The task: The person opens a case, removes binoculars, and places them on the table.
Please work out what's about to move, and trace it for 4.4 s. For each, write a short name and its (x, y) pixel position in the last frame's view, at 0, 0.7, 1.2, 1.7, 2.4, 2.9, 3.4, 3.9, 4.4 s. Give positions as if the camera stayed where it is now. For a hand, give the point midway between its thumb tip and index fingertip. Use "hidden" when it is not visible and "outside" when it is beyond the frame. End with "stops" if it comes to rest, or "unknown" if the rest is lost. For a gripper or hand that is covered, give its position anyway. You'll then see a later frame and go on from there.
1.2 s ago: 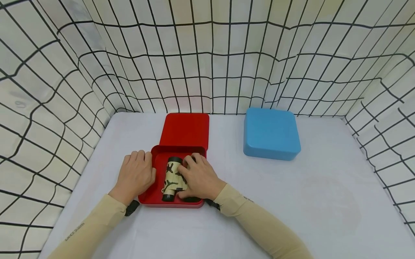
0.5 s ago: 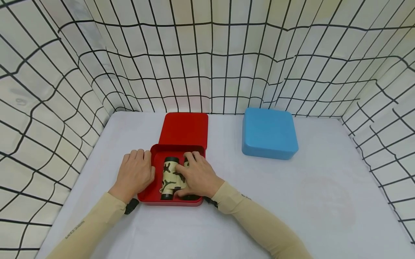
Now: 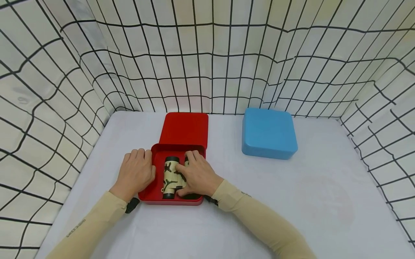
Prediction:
camouflage binoculars: (180, 178) (180, 174) (180, 172) (180, 170) (182, 169) (183, 169) (186, 167) (191, 166) (191, 166)
right hand: (171, 181) (169, 176) (169, 174) (169, 173) (172, 172) (173, 172) (175, 170) (180, 168) (180, 168)

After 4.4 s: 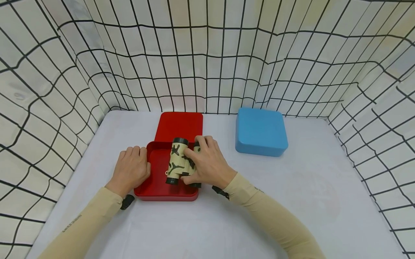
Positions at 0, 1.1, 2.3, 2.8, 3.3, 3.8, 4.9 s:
camouflage binoculars: (186, 163) (188, 163) (193, 165) (193, 165) (196, 165) (198, 164) (201, 163)
right hand: (176, 165) (178, 165) (182, 167) (183, 168) (185, 168) (188, 166) (191, 166)

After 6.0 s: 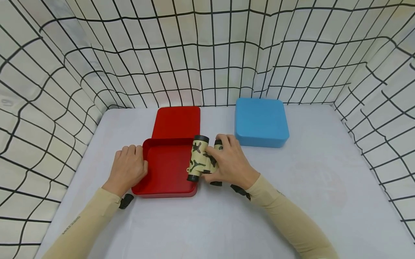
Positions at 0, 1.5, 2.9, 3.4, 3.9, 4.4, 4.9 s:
camouflage binoculars: (207, 160) (218, 157) (218, 160) (218, 163) (217, 165) stops
right hand: (197, 163) (207, 160) (207, 162) (206, 165) (206, 167) stops

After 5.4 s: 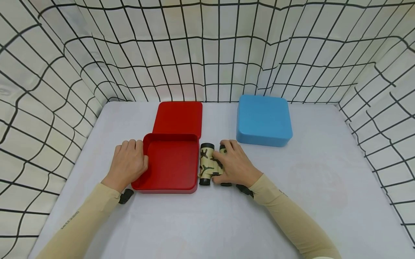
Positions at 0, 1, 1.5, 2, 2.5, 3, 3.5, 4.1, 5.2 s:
left hand: (133, 153) (133, 153) (136, 153) (140, 140) (162, 117) (193, 102) (223, 108) (234, 111) (235, 117)
right hand: (206, 166) (205, 165) (210, 158) (241, 147) (269, 134) (282, 125) (283, 122) (278, 120) (275, 120)

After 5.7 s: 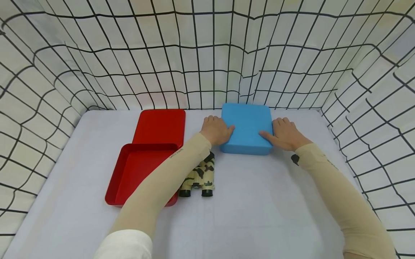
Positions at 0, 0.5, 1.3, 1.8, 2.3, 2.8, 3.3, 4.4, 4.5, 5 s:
blue lidded box: (246, 129) (247, 130) (247, 133) (247, 135) (247, 139) (247, 142) (248, 145) (249, 151) (248, 152) (248, 155)
left hand: (218, 126) (218, 129) (218, 132) (218, 135) (217, 138) (217, 141) (218, 145) (218, 154) (218, 154) (218, 159)
right hand: (259, 129) (258, 130) (259, 134) (259, 137) (260, 141) (260, 143) (261, 146) (262, 153) (262, 153) (262, 157)

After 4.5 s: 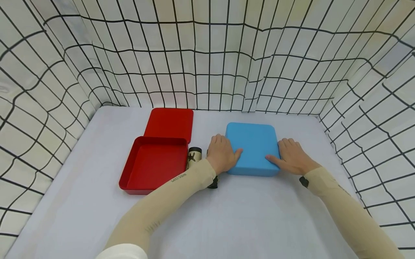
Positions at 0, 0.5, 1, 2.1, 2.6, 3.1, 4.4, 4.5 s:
blue lidded box: (252, 149) (252, 152) (252, 155) (254, 163) (255, 167) stops
left hand: (224, 150) (224, 154) (224, 158) (225, 167) (225, 172) (224, 175) (223, 161) (222, 160)
right hand: (265, 152) (265, 155) (265, 158) (267, 166) (268, 171) (268, 173) (271, 159) (271, 159)

